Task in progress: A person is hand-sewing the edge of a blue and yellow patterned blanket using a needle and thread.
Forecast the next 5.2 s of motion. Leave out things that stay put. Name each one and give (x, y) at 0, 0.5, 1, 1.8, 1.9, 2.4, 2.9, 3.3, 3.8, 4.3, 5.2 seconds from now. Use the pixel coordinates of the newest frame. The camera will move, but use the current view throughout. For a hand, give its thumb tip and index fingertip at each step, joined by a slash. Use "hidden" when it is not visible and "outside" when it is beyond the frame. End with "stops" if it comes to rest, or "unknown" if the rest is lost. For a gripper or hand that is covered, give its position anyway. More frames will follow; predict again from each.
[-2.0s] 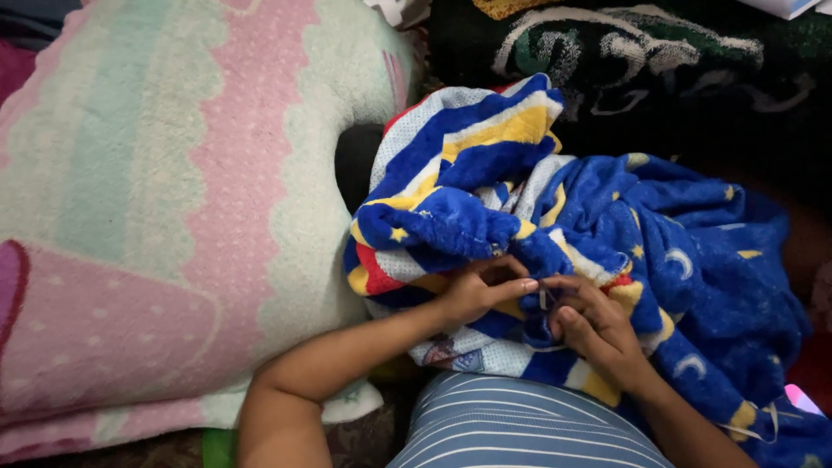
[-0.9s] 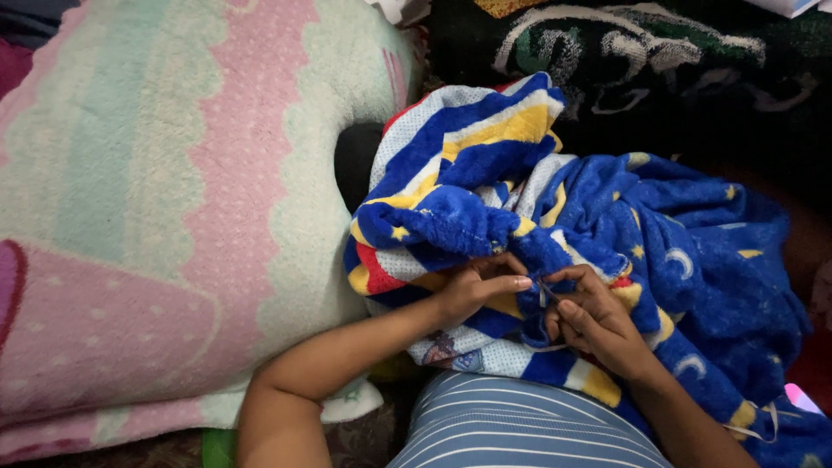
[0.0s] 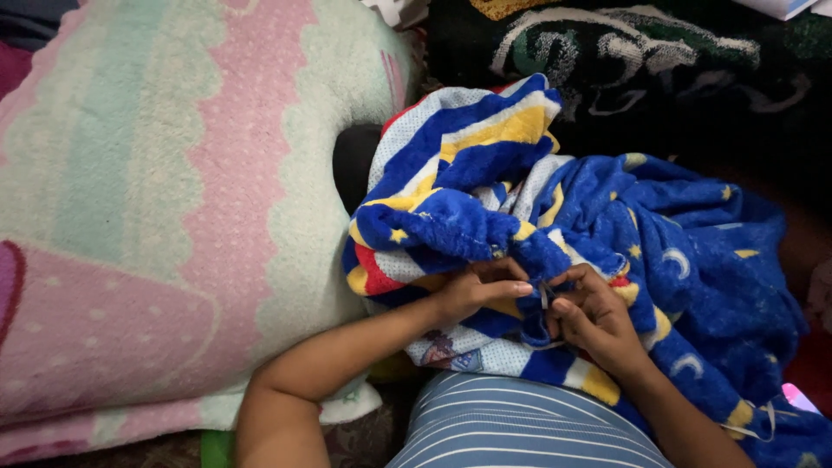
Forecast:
small metal thread snips: (551, 298) (552, 298) (553, 311) (554, 321) (554, 321) (558, 319) (555, 321) (558, 319) (590, 336) (550, 293) (549, 297)
left hand: (531, 287)/(535, 284) (528, 287)/(530, 284) (535, 293)/(523, 279) (521, 265)/(509, 259) (521, 262)/(507, 258) (516, 264)/(511, 260) (523, 269)/(507, 262) (518, 267)/(512, 263) (519, 272)/(512, 267) (522, 272)/(519, 267) (523, 278)/(521, 273)
right hand: (557, 302)/(549, 283) (557, 304)/(549, 281) (553, 317)/(539, 279) (540, 326)/(523, 279) (538, 325)/(520, 279) (549, 324)/(529, 305) (544, 326)/(533, 310) (550, 324)/(537, 307) (589, 320)/(565, 294) (552, 297)/(535, 272) (556, 299)/(535, 279)

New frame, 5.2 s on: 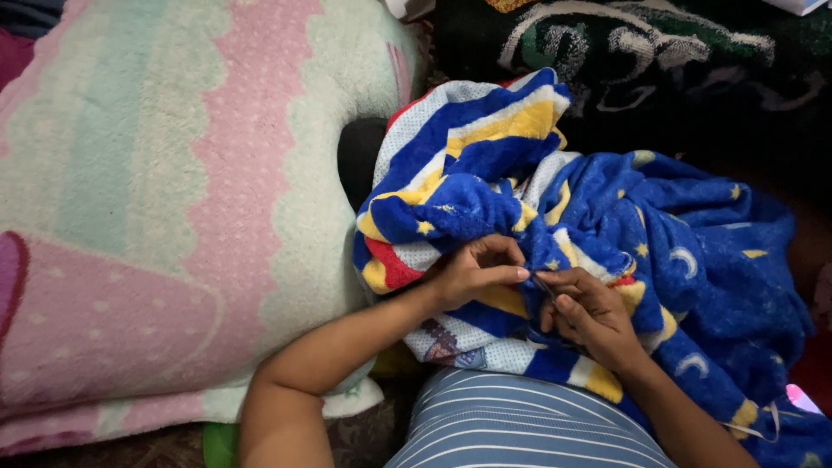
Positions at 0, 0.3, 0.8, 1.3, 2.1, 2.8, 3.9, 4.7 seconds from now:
small metal thread snips: (555, 295) (560, 294) (558, 292) (556, 292) (562, 289) (590, 302) (586, 335) (561, 292)
left hand: (530, 275)/(527, 270) (530, 277)/(529, 268) (530, 279)/(529, 271) (530, 284)/(529, 279) (534, 289)/(534, 275) (541, 316)/(544, 289) (536, 287)/(524, 286) (537, 286)/(531, 285)
right hand: (563, 297)/(541, 276) (568, 292)/(547, 261) (561, 294)/(548, 260) (559, 297)/(549, 267) (561, 294)/(555, 266) (559, 294)/(570, 278) (586, 342)/(548, 311) (568, 296)/(551, 274)

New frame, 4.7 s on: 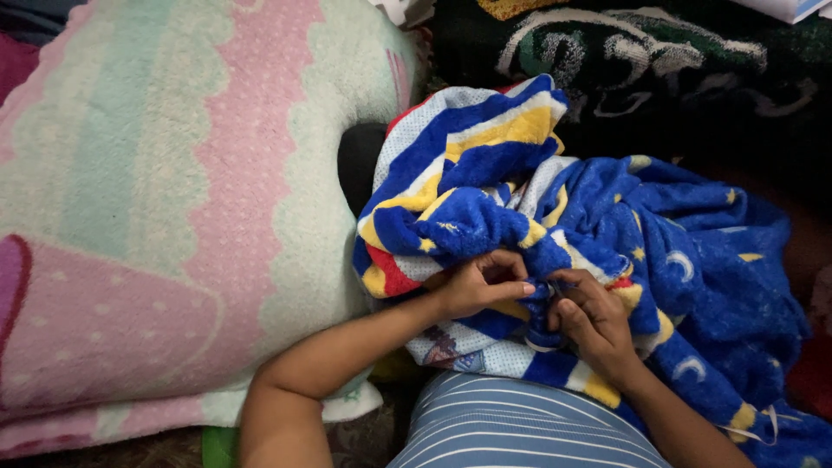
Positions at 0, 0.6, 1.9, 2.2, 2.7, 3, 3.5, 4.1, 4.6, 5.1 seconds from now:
small metal thread snips: (559, 295) (559, 295) (558, 294) (558, 295) (565, 335) (556, 304) (554, 301) (555, 305) stops
right hand: (567, 299)/(549, 277) (564, 300)/(548, 278) (566, 297)/(553, 277) (568, 297)/(553, 274) (560, 337)/(538, 304) (560, 312)/(540, 285) (558, 307)/(542, 282) (562, 302)/(543, 285) (564, 300)/(541, 287) (571, 292)/(545, 283)

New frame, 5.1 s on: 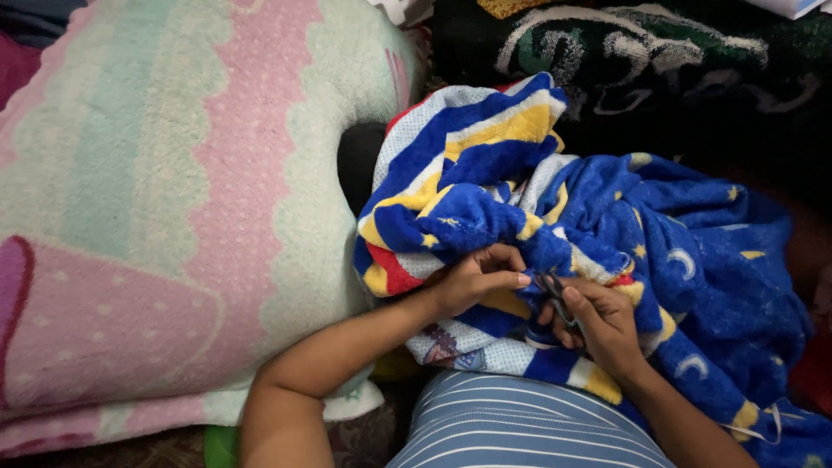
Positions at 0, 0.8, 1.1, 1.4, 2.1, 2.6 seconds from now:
small metal thread snips: (560, 303) (556, 306) (555, 306) (557, 301) (586, 311) (593, 307)
left hand: (530, 281)/(525, 278) (528, 280)/(524, 278) (529, 284)/(526, 277) (533, 289)/(530, 280) (531, 311)/(532, 295) (532, 323)/(537, 303)
right hand: (571, 289)/(545, 280) (564, 294)/(543, 283) (563, 296)/(544, 283) (557, 301)/(544, 282) (547, 306)/(563, 282) (548, 305)/(575, 283)

